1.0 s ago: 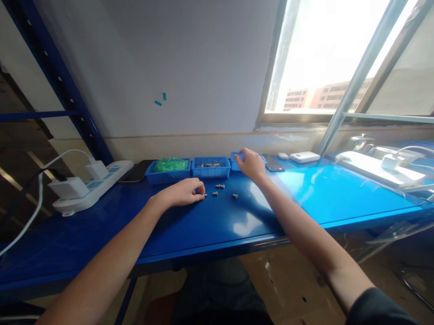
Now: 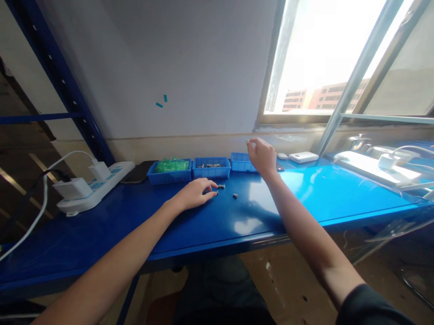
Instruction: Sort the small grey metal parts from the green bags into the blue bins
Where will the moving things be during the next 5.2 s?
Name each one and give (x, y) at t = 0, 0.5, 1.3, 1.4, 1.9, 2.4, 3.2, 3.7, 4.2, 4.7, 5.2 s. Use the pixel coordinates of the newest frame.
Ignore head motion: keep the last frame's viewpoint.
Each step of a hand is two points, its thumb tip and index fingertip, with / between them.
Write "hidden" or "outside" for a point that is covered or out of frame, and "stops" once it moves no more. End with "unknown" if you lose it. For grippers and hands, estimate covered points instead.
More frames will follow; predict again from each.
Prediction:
small grey metal part: (216, 193) (206, 179) hidden hidden hidden hidden hidden hidden hidden hidden hidden
small grey metal part: (219, 186) (219, 186) (218, 187) (215, 185) (211, 172) (210, 176) stops
left hand: (216, 195)/(217, 191) (209, 176)/(207, 185) (218, 188)/(217, 188) (215, 184)/(214, 185) (211, 174)/(208, 169) (213, 172)/(212, 175) (209, 171)/(207, 170) (214, 173)/(210, 180) (214, 174)/(208, 184) (212, 171)/(208, 183) (211, 174)/(207, 187)
right hand: (249, 148)/(248, 147) (209, 184)/(207, 180) (233, 162)/(234, 160) (223, 169)/(223, 167) (213, 175)/(213, 174) (211, 176)/(214, 178) (209, 181)/(208, 176) (210, 178)/(211, 179) (208, 184)/(211, 179) (211, 179)/(207, 176) (212, 180)/(207, 180)

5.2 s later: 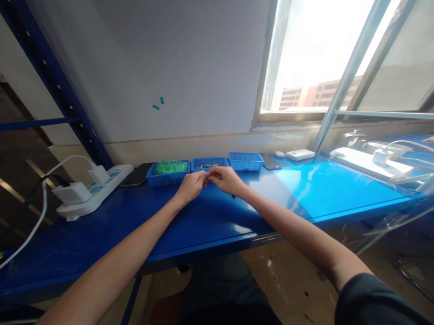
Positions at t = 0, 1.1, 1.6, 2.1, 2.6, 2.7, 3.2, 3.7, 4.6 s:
small grey metal part: (233, 196) hidden (210, 173) (216, 171) (210, 174) (210, 174) (240, 148) hidden hidden
left hand: (210, 173)/(206, 186) (217, 186)/(223, 184) (209, 173)/(204, 169) (216, 178)/(215, 173) (210, 173)/(211, 181) (211, 173)/(211, 184) (218, 184)/(221, 180) (219, 191)/(217, 188) (214, 187)/(215, 186)
right hand: (211, 179)/(206, 179) (232, 167)/(231, 172) (213, 179)/(211, 175) (218, 171)/(219, 178) (215, 178)/(212, 174) (214, 178)/(212, 175) (241, 154)/(240, 151) (218, 180)/(215, 181) (221, 182)/(218, 185)

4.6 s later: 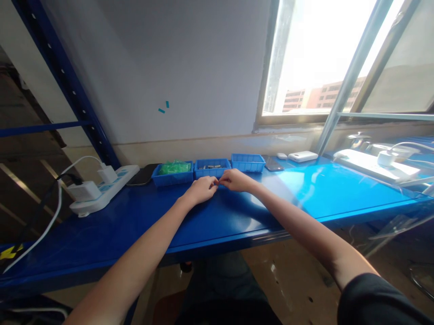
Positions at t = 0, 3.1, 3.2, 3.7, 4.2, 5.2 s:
blue plastic bin: (248, 162) (248, 162) (248, 162) (242, 167) (242, 168) (234, 171)
batch of small metal screws: hidden (234, 147) (234, 147) (237, 157) (238, 158) (233, 154)
left hand: (216, 187)/(217, 186) (216, 174)/(217, 167) (216, 173)/(216, 168) (217, 181)/(210, 175) (210, 176)/(202, 179) (206, 179)/(210, 176)
right hand: (223, 183)/(220, 185) (234, 159)/(236, 153) (234, 162)/(238, 156) (246, 165)/(250, 167) (250, 165)/(245, 163) (237, 165)/(237, 159)

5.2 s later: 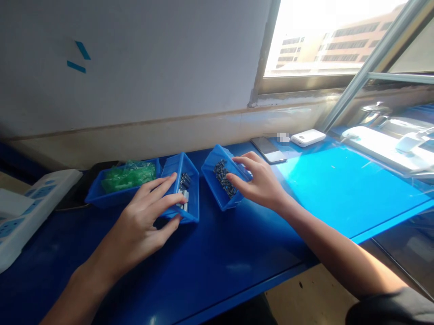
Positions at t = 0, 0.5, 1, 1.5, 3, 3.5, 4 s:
blue plastic bin: (181, 188) (182, 188) (185, 187) (182, 185) (179, 186) (164, 184) hidden
blue plastic bin: (224, 177) (218, 181) (219, 179) (217, 176) (232, 170) (234, 168) (238, 162)
batch of grey metal cylinders: (184, 191) (186, 194) (203, 202) (211, 207) stops
batch of small metal screws: (224, 178) (219, 179) (217, 181) (218, 179) (229, 184) (235, 192) (235, 192)
left hand: (179, 213)/(187, 203) (182, 212)/(190, 186) (187, 211)/(191, 183) (199, 211)/(186, 182) (175, 213)/(185, 193) (143, 168)/(139, 158) unknown
right hand: (230, 175)/(230, 163) (218, 185)/(220, 173) (222, 183)/(220, 177) (225, 190)/(230, 166) (243, 192)/(244, 172) (250, 187)/(250, 164) (254, 177)/(264, 149)

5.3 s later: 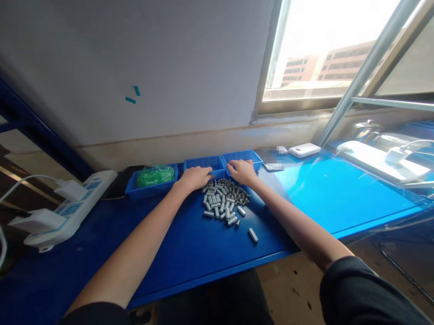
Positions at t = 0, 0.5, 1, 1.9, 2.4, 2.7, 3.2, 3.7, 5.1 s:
blue plastic bin: (153, 184) (153, 184) (153, 184) (153, 184) (153, 184) (153, 184) (156, 184) (157, 182) (138, 203)
blue plastic bin: (204, 167) (205, 179) (205, 184) stops
blue plastic bin: (242, 162) (244, 169) (246, 172) stops
bunch of green plastic bags: (155, 176) (155, 176) (155, 176) (155, 176) (155, 176) (155, 176) (156, 175) (157, 175) (154, 192)
left hand: (213, 177)/(209, 176) (215, 185)/(209, 183) (212, 183)/(212, 178) (212, 183)/(214, 178) (213, 186)/(215, 178) (216, 186)/(215, 178) (157, 183)/(141, 166) (157, 186)/(143, 167) (147, 214)/(123, 163)
right hand: (228, 164)/(228, 170) (230, 171)/(230, 176) (231, 174)/(231, 178) (231, 174)/(231, 178) (231, 174)/(231, 178) (230, 173)/(231, 177) (215, 186)/(216, 166) (212, 178)/(219, 172) (216, 173)/(217, 169)

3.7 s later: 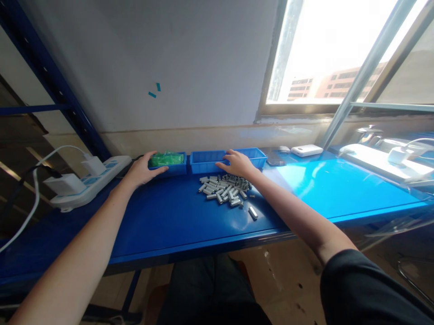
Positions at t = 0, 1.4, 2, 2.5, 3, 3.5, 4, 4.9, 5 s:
blue plastic bin: (167, 165) (153, 165) (180, 169) (153, 171) (157, 154) (167, 165) stops
bunch of green plastic bags: (167, 160) (166, 163) (201, 191) (201, 195) (204, 194) stops
left hand: (166, 168)/(156, 151) (159, 176)/(145, 132) (183, 185)/(196, 160) (155, 181)/(163, 152) (149, 164)/(134, 150) (161, 172)/(158, 165) (191, 167)/(187, 149) unknown
right hand: (217, 164)/(224, 161) (221, 156)/(222, 156) (196, 189)/(197, 166) (176, 201)/(170, 176) (179, 207)/(171, 191) (199, 167)/(198, 157) (221, 158)/(226, 154) (221, 164)/(226, 158) (221, 164)/(225, 158)

